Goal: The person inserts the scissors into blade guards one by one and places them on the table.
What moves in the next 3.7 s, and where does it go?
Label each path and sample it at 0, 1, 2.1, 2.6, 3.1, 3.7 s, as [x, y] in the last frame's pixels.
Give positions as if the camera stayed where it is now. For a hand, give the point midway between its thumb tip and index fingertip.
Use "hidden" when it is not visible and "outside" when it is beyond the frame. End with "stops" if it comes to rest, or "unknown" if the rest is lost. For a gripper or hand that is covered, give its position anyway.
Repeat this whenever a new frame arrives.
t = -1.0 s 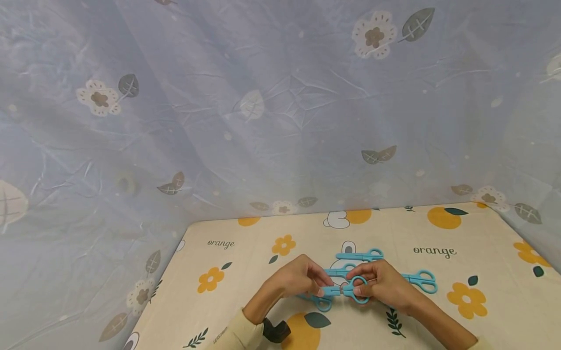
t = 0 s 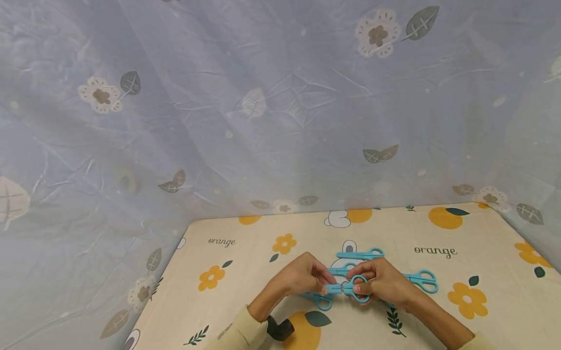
light blue scissors: [349, 289] [345, 282] [331, 265] [324, 256] [317, 254] [312, 253]
light blue blade guard: [331, 289] [331, 282] [317, 264] [309, 256] [303, 254] [297, 252]
left hand: [328, 287] [326, 281] [312, 262] [304, 254] [295, 252] [290, 250]
right hand: [347, 281] [340, 276] [331, 256] [328, 249] [323, 248] [319, 247]

